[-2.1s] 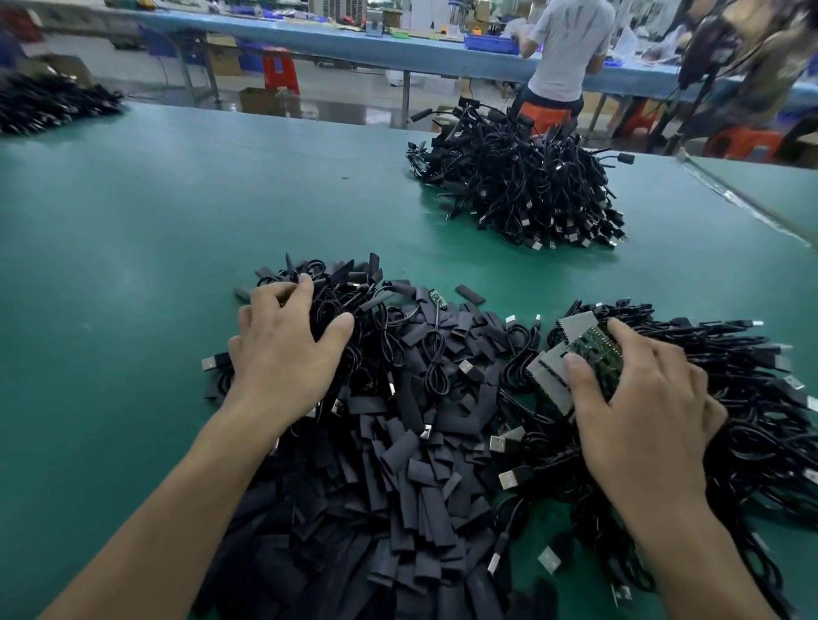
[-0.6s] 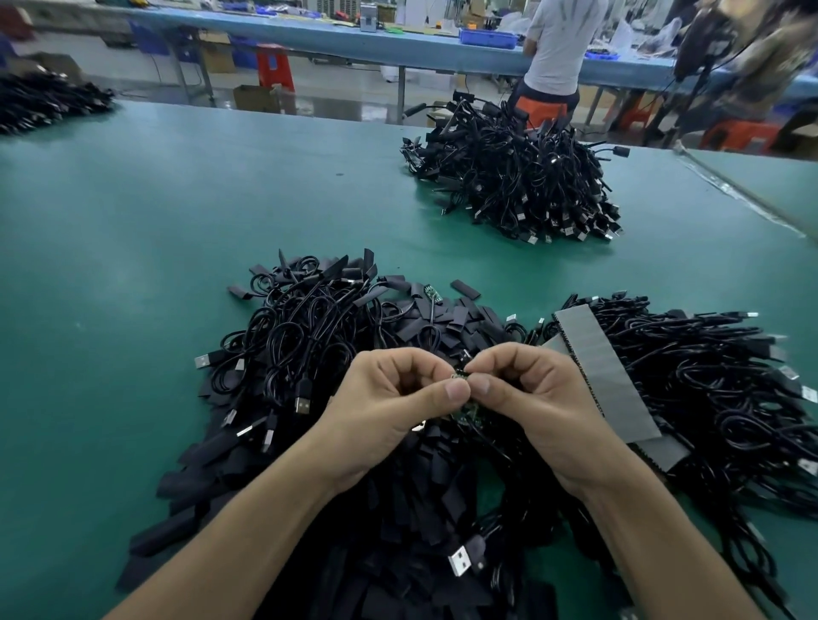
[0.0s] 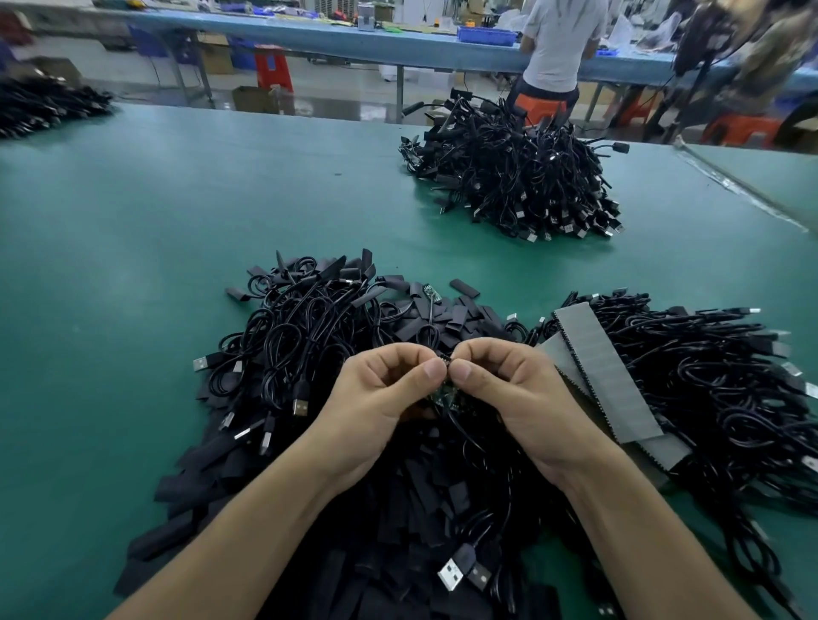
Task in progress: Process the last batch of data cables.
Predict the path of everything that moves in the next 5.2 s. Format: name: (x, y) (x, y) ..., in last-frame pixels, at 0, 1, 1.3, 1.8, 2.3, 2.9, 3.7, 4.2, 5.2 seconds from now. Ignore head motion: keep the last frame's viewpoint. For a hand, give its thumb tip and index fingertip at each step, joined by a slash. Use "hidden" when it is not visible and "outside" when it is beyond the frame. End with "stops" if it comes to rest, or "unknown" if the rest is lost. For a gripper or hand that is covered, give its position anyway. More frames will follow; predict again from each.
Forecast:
green circuit board panel with black cables: (449, 395) (447, 379) (444, 378) (564, 319) (544, 329) stops
black USB cable with small green board: hidden (427, 363) (426, 364) (332, 324) (388, 323) (422, 345) (404, 350) (420, 355) (404, 338)
flat black heat-shrink sleeve: hidden hidden hidden hidden (477, 383) (449, 362) (450, 371) (459, 356) (456, 398)
left hand: (449, 364)/(450, 372) (433, 359)/(440, 367) (427, 350)/(442, 356) (305, 233)/(334, 234) (381, 314)/(386, 323) (410, 342)/(424, 351) (429, 373)/(418, 355) (409, 349)/(427, 351) (394, 337)/(408, 331)
right hand: (449, 370)/(448, 376) (436, 345)/(425, 361) (435, 340)/(423, 355) (539, 316)/(564, 278) (458, 384)/(464, 359) (451, 367)/(446, 349) (425, 386)/(427, 354) (440, 370)/(445, 335) (428, 411)/(415, 389)

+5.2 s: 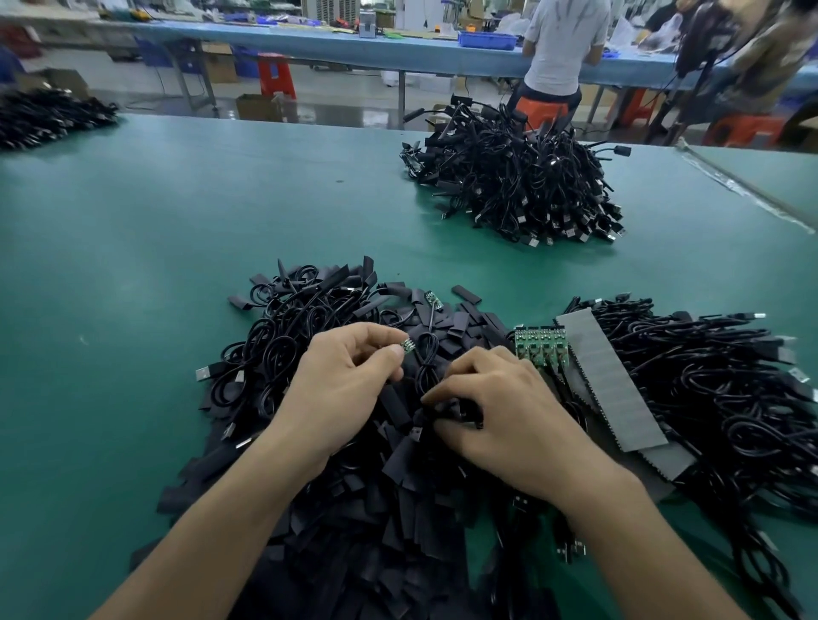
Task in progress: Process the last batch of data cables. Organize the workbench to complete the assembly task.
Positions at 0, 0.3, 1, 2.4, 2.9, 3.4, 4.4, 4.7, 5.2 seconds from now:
black USB cable with small green board: (405, 348) (394, 351) (395, 365) (394, 356) (415, 363) (403, 348) (429, 373) (434, 384) (437, 380)
flat black heat-shrink sleeve: (458, 408) (466, 398) (438, 377) hidden hidden hidden hidden hidden hidden
flat black heat-shrink sleeve: hidden hidden hidden hidden (437, 365) (450, 370) (473, 373) (479, 378) (477, 379)
left hand: (395, 347)/(409, 341) (391, 345)/(411, 342) (422, 371)/(423, 361) (378, 347)/(411, 346) (423, 359)/(427, 358) (387, 341)/(393, 329) (420, 358)/(437, 363) (427, 367)/(436, 362) (434, 368)/(435, 366)
right hand: (429, 422)/(416, 399) (436, 400)/(423, 394) (420, 397)/(429, 362) (397, 436)/(394, 434) (430, 376)/(424, 364) (432, 375)/(432, 351) (458, 388)/(450, 356) (463, 387)/(451, 369) (448, 384)/(441, 368)

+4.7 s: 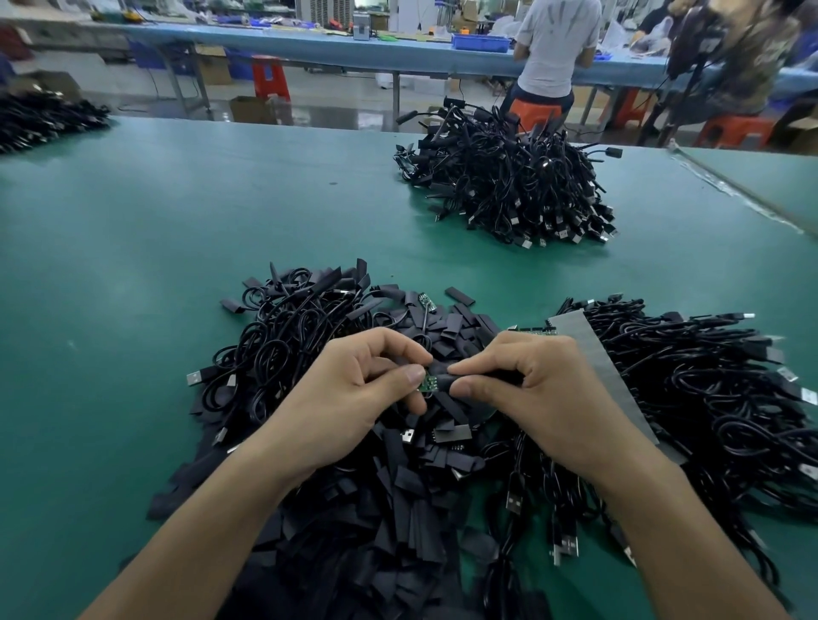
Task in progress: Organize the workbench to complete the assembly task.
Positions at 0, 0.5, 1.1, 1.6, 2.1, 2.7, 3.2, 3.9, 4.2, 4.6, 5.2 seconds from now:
black USB cable with small green board: (426, 385) (429, 381) (420, 372) (422, 378) (426, 387) (424, 387) (425, 380) (416, 361) (431, 347) (326, 315) hidden
black USB cable with small green board: (423, 332) (423, 332) (423, 332) (423, 332) (423, 332) (423, 332) (423, 332) (423, 332) (423, 332) (423, 332) (426, 352)
flat black heat-shrink sleeve: (470, 378) (469, 380) (462, 374) (459, 381) (462, 383) (461, 386) (456, 376) (432, 350) (485, 311) (336, 282) hidden
left hand: (419, 368)/(428, 363) (426, 369)/(427, 367) (412, 370)/(415, 390) (416, 374)/(421, 396) (421, 380)/(421, 405) (422, 383)/(422, 404) (418, 375)/(424, 398) (410, 361)/(418, 381) (443, 375)/(418, 402) (296, 256)/(329, 314) (337, 323)/(323, 270)
right hand: (454, 388)/(443, 370) (440, 385)/(433, 369) (444, 383)/(439, 355) (442, 381)/(436, 362) (441, 398)/(434, 359) (440, 392)/(430, 366) (432, 388)/(429, 348) (440, 346)/(443, 326) (504, 309)/(505, 308) (422, 391)/(407, 347) (409, 404)/(403, 362)

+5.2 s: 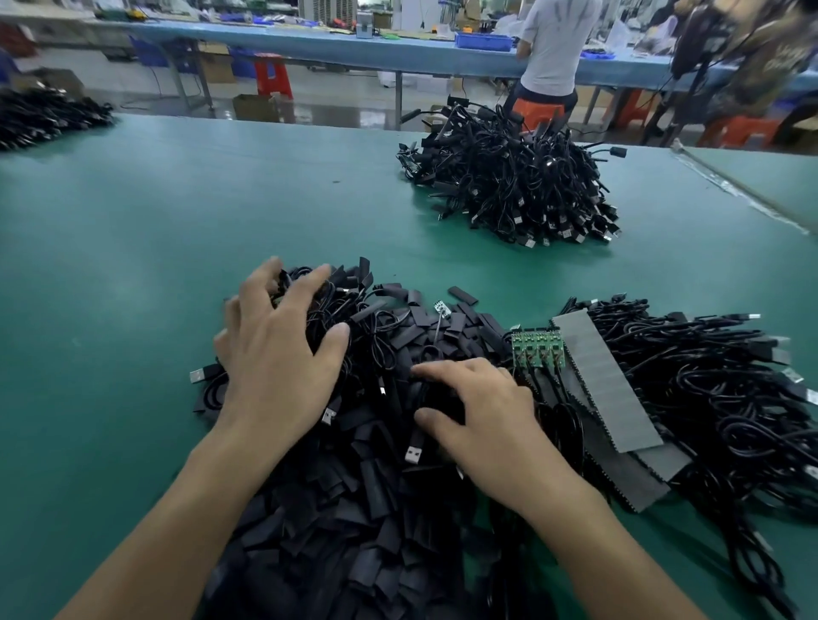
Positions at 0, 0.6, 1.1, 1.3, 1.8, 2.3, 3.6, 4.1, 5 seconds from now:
black USB cable with small green board: (433, 353) (371, 330) (356, 298) (359, 294) (398, 325) (405, 343) (385, 351) (378, 352) (374, 357)
left hand: (341, 322)/(328, 269) (375, 309)/(403, 331) (365, 298)/(375, 315) (371, 285)/(348, 334) (402, 316)/(394, 354) (408, 330)/(401, 358) (399, 352)/(391, 344) (369, 343)/(382, 344) (425, 344)/(417, 362)
right hand: (413, 404)/(407, 362) (398, 405)/(382, 399) (443, 395)/(447, 369) (447, 382)/(451, 367) (463, 366)/(468, 359) (473, 384)/(463, 373) (465, 354)/(452, 348) (437, 381)/(430, 356) (415, 388)/(410, 348)

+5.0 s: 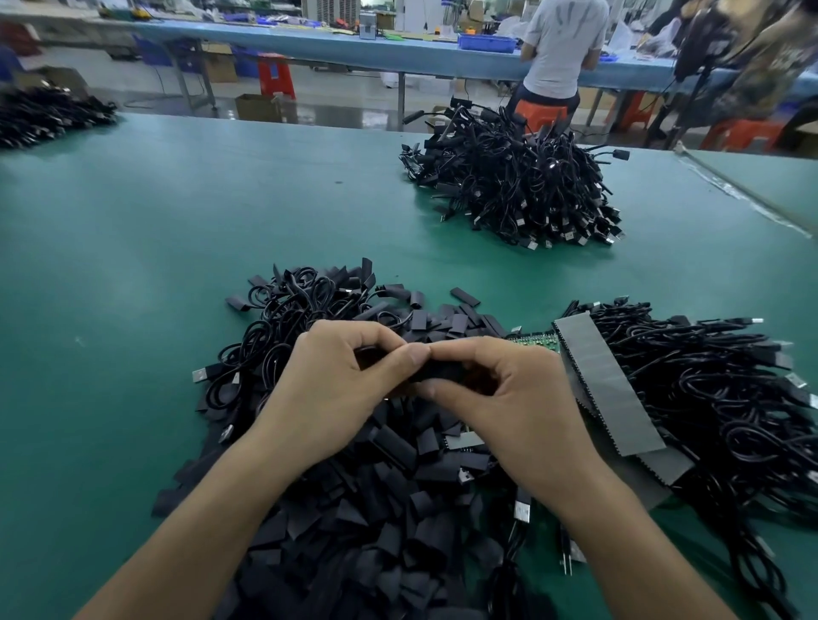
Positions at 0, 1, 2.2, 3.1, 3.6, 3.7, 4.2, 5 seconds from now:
black USB cable with small green board: (378, 358) (387, 343) (384, 359) (399, 359) (405, 374) (406, 373) (410, 367) (386, 363)
flat black heat-shrink sleeve: (441, 371) (461, 378) (448, 369) (472, 383) (433, 377) hidden hidden hidden
left hand: (427, 345)/(419, 362) (389, 338)/(395, 329) (416, 356)/(424, 367) (394, 348)/(397, 337) (399, 352)/(409, 346) (426, 355)/(416, 360) (413, 357)/(403, 379) (403, 347)/(417, 351)
right hand: (417, 389)/(412, 349) (439, 391)/(440, 371) (420, 384)/(418, 347) (440, 383)/(445, 383) (425, 383)/(412, 359) (422, 384)/(411, 369) (418, 422)/(425, 372) (445, 400)/(439, 383)

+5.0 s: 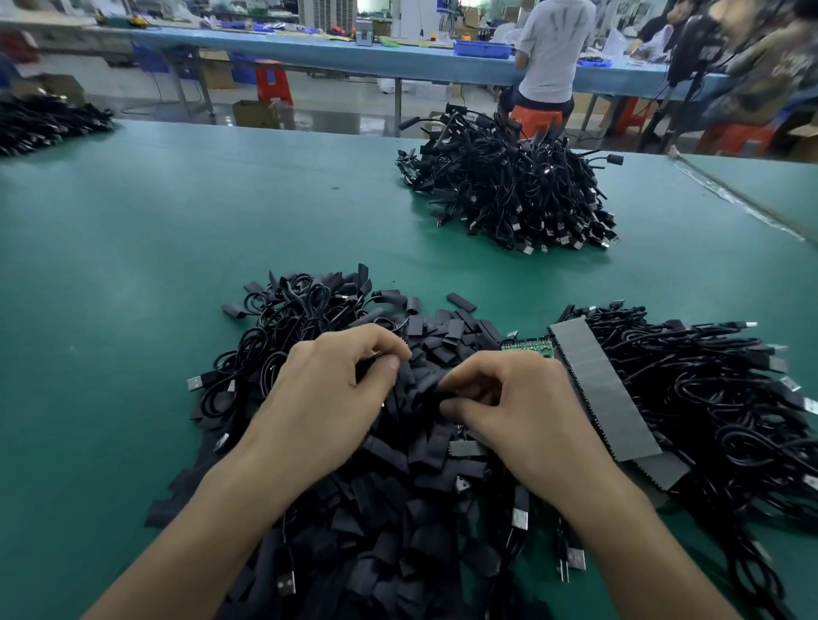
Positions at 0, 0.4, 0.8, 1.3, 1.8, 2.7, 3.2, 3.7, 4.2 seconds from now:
black USB cable with small green board: (381, 371) (403, 360) (387, 365) (403, 364) (389, 348) (395, 348) (401, 349) (409, 352) (410, 350)
flat black heat-shrink sleeve: (437, 390) (437, 370) (459, 369) (467, 389) hidden hidden hidden hidden hidden
flat black heat-shrink sleeve: hidden hidden hidden hidden hidden (432, 371) (444, 372) (462, 353) (464, 351)
left hand: (398, 355)/(413, 358) (424, 365)/(420, 375) (399, 353)/(425, 353) (406, 371)/(414, 361) (393, 356)/(399, 339) (400, 356)/(397, 341) (401, 357)/(405, 340) (405, 359)/(418, 338) (403, 353)/(421, 337)
right hand: (441, 407)/(435, 390) (441, 363)/(445, 360) (432, 385)/(431, 347) (433, 406)/(436, 378) (450, 419)/(450, 415) (421, 377)/(427, 358) (419, 386)/(422, 356) (456, 360)/(460, 340) (453, 366)/(456, 336)

